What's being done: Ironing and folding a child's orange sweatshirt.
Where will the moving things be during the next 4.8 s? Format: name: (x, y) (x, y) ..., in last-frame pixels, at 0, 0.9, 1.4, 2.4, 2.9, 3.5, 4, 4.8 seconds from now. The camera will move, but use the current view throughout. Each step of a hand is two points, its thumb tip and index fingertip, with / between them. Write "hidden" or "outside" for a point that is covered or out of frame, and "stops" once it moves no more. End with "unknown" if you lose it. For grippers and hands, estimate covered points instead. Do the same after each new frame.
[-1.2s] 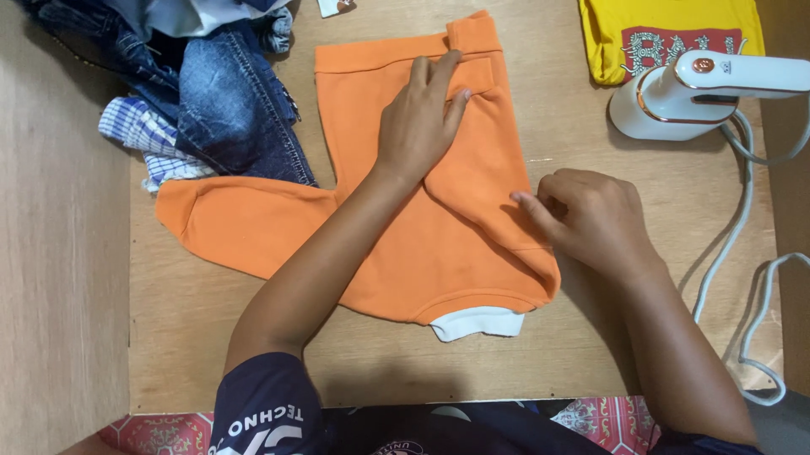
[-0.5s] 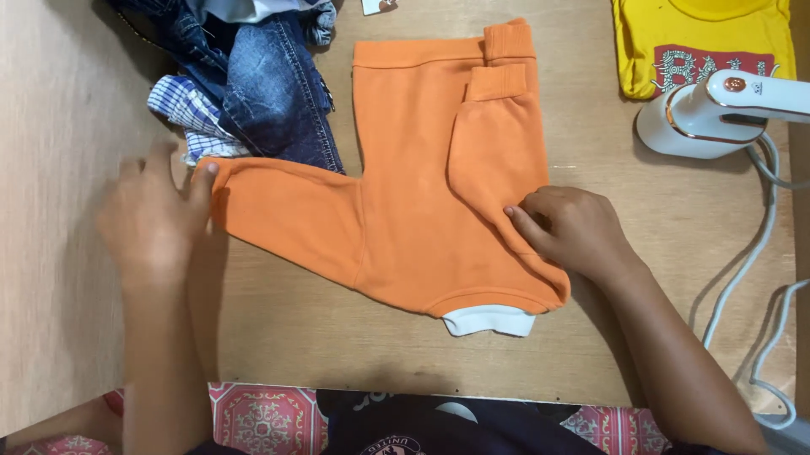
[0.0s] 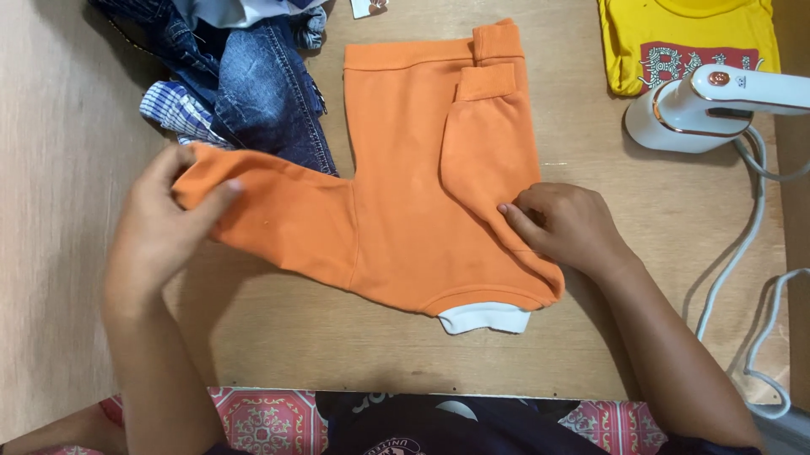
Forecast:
orange child's sweatshirt: (430, 183) (457, 170) (474, 183) stops
left hand: (238, 188)/(218, 172) (591, 247)/(593, 192) (518, 135)/(543, 95) (461, 208)/(469, 157) (441, 280)/(444, 271) (429, 295)/(419, 282) (441, 301)/(437, 282) (434, 265)/(444, 241)
right hand: (506, 210)/(529, 221) (617, 199)/(568, 153) (675, 191)/(631, 182) (640, 178)/(611, 167) (580, 237)/(564, 203) (468, 118)/(468, 102) (457, 104)/(467, 68) (462, 124)/(468, 79)

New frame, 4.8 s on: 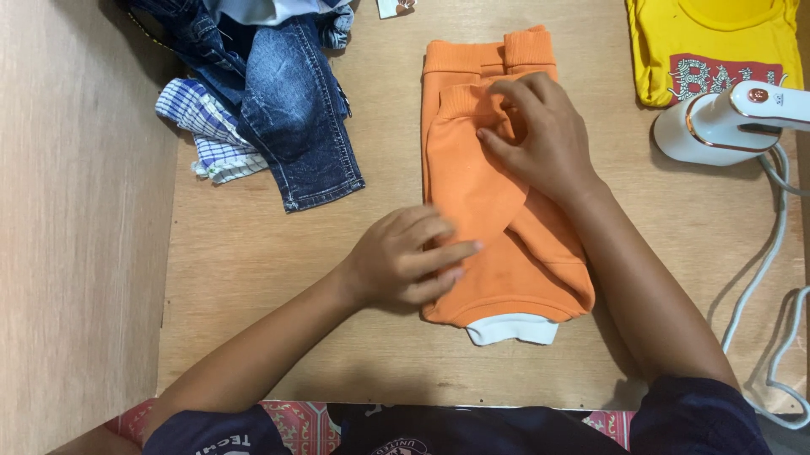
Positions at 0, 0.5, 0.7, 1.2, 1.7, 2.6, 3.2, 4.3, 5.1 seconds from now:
orange child's sweatshirt: (500, 187) (499, 187) (500, 186) (500, 188) (491, 194) (494, 204) (495, 170) (488, 169) (483, 171)
left hand: (455, 272)/(466, 248) (438, 232)/(459, 213) (428, 191)/(441, 172) (425, 225)/(451, 211) (424, 209)/(440, 199) (409, 208)/(450, 186) (438, 166)/(433, 143) (431, 158)/(437, 139) (482, 217)/(492, 166)
right hand: (484, 132)/(492, 87) (527, 150)/(518, 133) (546, 161)/(544, 146) (568, 208)/(526, 178) (557, 228)/(515, 196) (574, 240)/(539, 185) (556, 183)/(544, 150) (546, 148)/(569, 111) (511, 194)/(498, 155)

